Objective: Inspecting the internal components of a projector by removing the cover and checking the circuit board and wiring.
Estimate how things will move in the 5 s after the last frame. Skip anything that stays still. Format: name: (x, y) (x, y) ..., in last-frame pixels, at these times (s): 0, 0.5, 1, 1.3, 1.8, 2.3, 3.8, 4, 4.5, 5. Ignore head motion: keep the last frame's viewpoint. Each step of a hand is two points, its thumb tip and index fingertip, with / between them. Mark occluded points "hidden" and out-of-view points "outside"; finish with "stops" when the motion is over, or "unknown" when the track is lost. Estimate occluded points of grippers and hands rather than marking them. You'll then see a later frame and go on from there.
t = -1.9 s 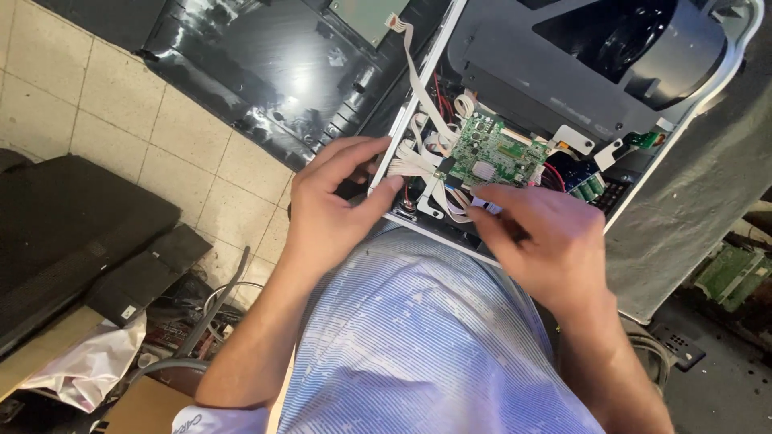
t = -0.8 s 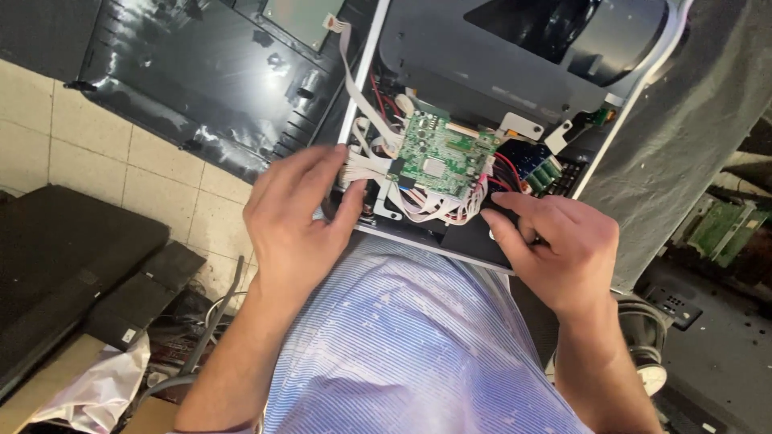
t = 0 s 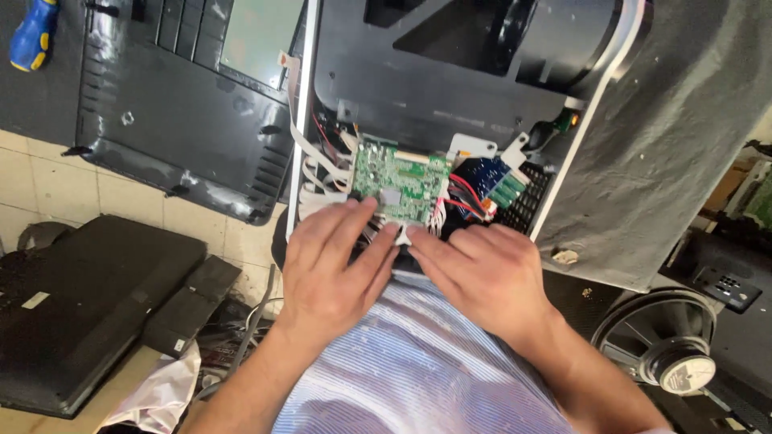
open white projector: (452, 115) (452, 115) (452, 115) (452, 115) (452, 115) (452, 115) (452, 115) (452, 115) (397, 132) (396, 125)
left hand: (396, 244)/(391, 224) (400, 245)/(395, 223) (400, 246)/(397, 228) (399, 250)/(396, 227) (405, 253)/(398, 225) (406, 258)/(397, 228) (463, 246)/(463, 237) (429, 242)/(419, 227) (283, 238)/(274, 211) (286, 228)/(278, 207)
right hand: (413, 249)/(411, 234) (417, 245)/(414, 239) (408, 258)/(409, 231) (409, 263)/(408, 229) (428, 251)/(450, 205) (434, 264)/(447, 226) (571, 229)/(568, 228) (557, 234)/(560, 220) (532, 242)/(518, 208) (533, 228)/(504, 202)

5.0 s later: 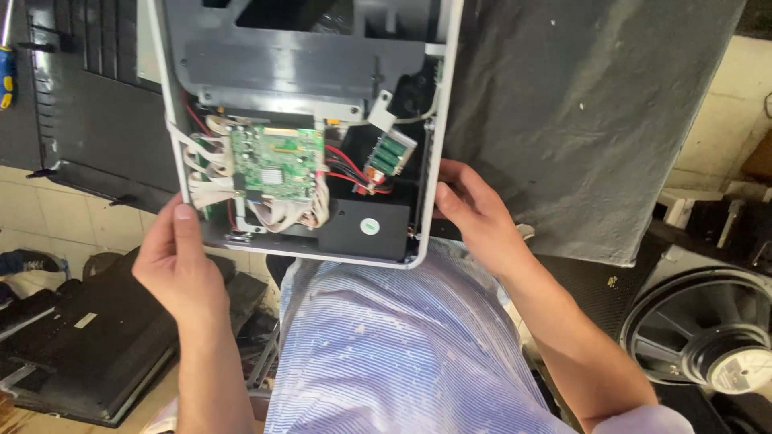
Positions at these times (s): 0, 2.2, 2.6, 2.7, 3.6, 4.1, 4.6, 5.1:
open white projector: (302, 102) hidden hidden hidden (302, 67) (350, 42) (337, 64) (326, 77)
left hand: (182, 210)/(183, 193) (346, 305)/(354, 309) (291, 296)/(305, 306) (295, 288)/(307, 290) (267, 247)/(304, 213) (290, 226)/(306, 202) (268, 226)/(301, 203) (233, 244)/(279, 212)

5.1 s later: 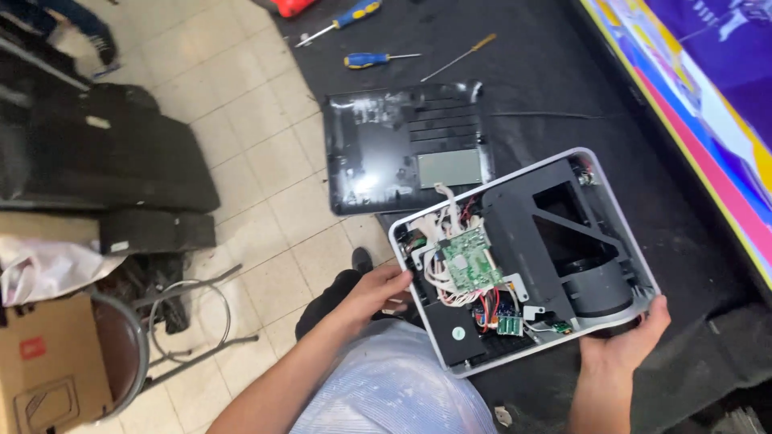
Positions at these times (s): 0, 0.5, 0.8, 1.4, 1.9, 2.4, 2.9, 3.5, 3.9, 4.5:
open white projector: (525, 263) (525, 294) (522, 303) (529, 314) (521, 266) stops
black projector cover: (407, 147) (396, 127) (387, 110) (407, 84) (406, 90) (409, 111) (413, 124) (418, 126) (420, 130) (430, 126)
white ribbon cable: (452, 211) (452, 211) (452, 211) (452, 211) (452, 211) (464, 193) (465, 199) (465, 193) stops
left hand: (409, 273)/(419, 274) (329, 128)/(324, 139) (333, 112)/(340, 122) (345, 103)/(347, 106) (348, 102)/(353, 108) (351, 127)/(356, 131) (353, 136)/(360, 137) (353, 139)/(360, 139) (352, 144)/(358, 146) (362, 139)/(344, 156)
right hand: (658, 297)/(635, 271) (656, 308)/(634, 289) (652, 302)/(627, 293) (663, 308)/(645, 313) (461, 212)/(464, 202) (455, 206)/(457, 207) (457, 218)/(453, 213) (457, 219)/(461, 218) (460, 220)/(461, 217) (483, 240)/(492, 221)

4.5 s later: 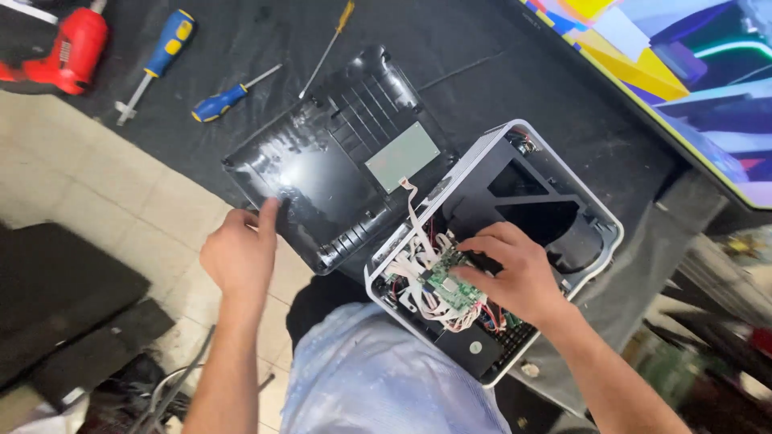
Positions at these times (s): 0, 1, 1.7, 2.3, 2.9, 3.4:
black projector cover: (340, 157) (365, 158) stops
left hand: (274, 205)/(263, 229) (439, 257)/(416, 258) (433, 265)/(409, 267) (434, 261)/(410, 264) (439, 263)/(414, 266) (376, 200)/(374, 203)

